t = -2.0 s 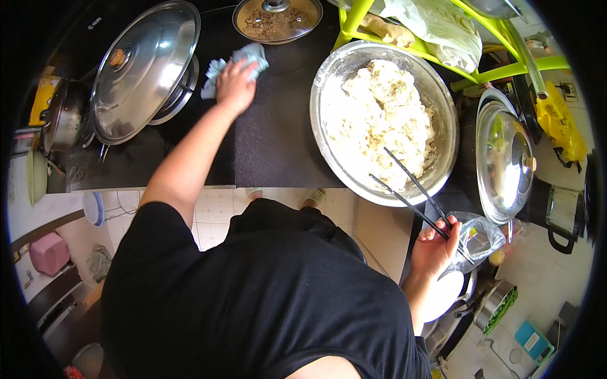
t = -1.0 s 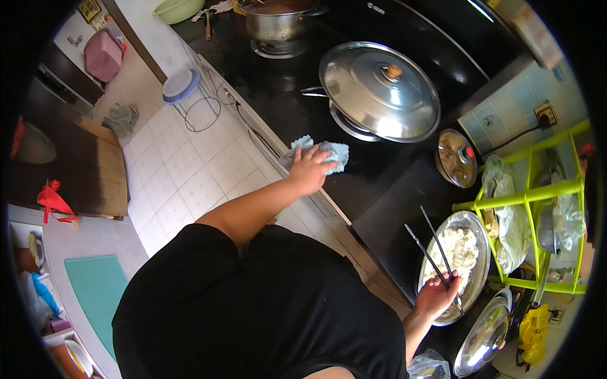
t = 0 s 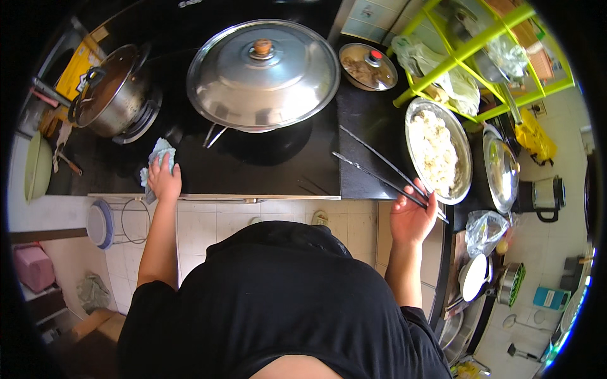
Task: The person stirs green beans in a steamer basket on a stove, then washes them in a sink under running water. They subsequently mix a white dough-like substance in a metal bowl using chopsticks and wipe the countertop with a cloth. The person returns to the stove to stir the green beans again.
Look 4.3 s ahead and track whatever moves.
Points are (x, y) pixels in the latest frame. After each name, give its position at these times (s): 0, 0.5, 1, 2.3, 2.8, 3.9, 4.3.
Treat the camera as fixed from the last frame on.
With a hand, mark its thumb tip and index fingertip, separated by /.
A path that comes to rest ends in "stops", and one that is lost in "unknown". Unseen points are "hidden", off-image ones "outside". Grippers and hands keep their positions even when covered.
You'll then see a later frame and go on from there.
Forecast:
pair of black chopsticks: (391, 175) (432, 170) (447, 182) (419, 200) (450, 250) (471, 300) (457, 239)
large steel lid with wooden knob: (263, 75) (263, 75) (264, 71) (163, 38) (321, 55) (488, 182) (361, 240)
left hand: (174, 167)/(165, 153) (224, 98)/(216, 79) (259, 51)/(257, 45) (131, 42)/(153, 24) (310, 65)/(315, 41) (489, 173)/(495, 178) (352, 225)/(375, 197)
right hand: (436, 192)/(416, 179) (462, 193)/(447, 174) (469, 200)/(461, 187) (449, 222)/(435, 206) (464, 265)/(457, 250) (473, 320)/(475, 311) (478, 250)/(471, 243)

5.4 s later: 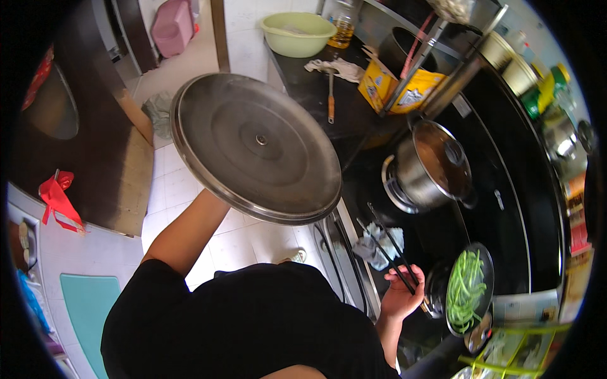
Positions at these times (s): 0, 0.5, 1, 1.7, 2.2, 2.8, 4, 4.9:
pair of black chopsticks: (395, 258) (362, 150) (360, 108) (357, 121) (377, 148) (344, 323) (459, 330) (491, 309)
large steel lid with wooden knob: (258, 147) (233, 46) (304, 14) (300, 33) (302, 25) stops
left hand: (239, 127)/(266, 123) (228, 30)/(241, 27) (295, 3)/outside (298, 22)/(301, 21) (335, 126)/(341, 127) (353, 317)/(349, 322) (389, 281)/(390, 287) (369, 285)/(375, 286)
right hand: (425, 283)/(414, 266) (401, 163)/(382, 153) (383, 116)/(373, 109) (374, 126)/(369, 126) (389, 169)/(389, 162) (321, 342)/(338, 337) (463, 334)/(464, 330) (493, 312)/(495, 310)

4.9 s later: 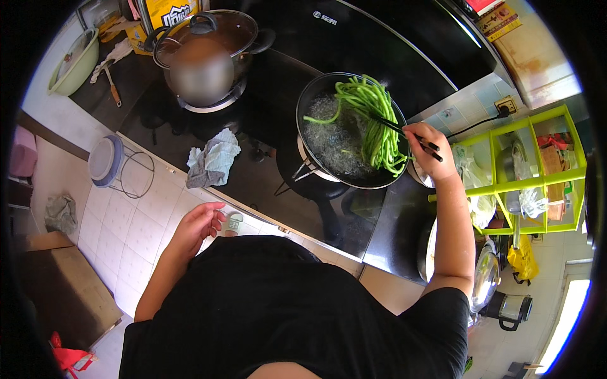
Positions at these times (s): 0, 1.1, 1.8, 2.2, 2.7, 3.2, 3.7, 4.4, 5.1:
pair of black chopsticks: (400, 132) (381, 124) (409, 137) (396, 119) (381, 122) (378, 158) (410, 122) (438, 159) (415, 180)
bunch of long green beans: (372, 121) (354, 133) (368, 122) (367, 120) (352, 136) (351, 130) (354, 125) (347, 132) (346, 134)
left hand: (211, 211)/(223, 205) (215, 206)/(226, 202) (223, 206)/(234, 202) (216, 211)/(226, 207) (218, 209)/(228, 205) (222, 206)/(233, 203) (221, 208)/(231, 205) (218, 210)/(228, 207) (231, 207)/(242, 204)
right hand: (408, 135)/(408, 130) (383, 116)/(380, 119) (415, 140)/(412, 135) (399, 117)/(398, 116) (389, 104)/(384, 114) (378, 161)/(375, 158) (414, 116)/(410, 114) (441, 151)/(440, 149) (430, 179)/(424, 179)

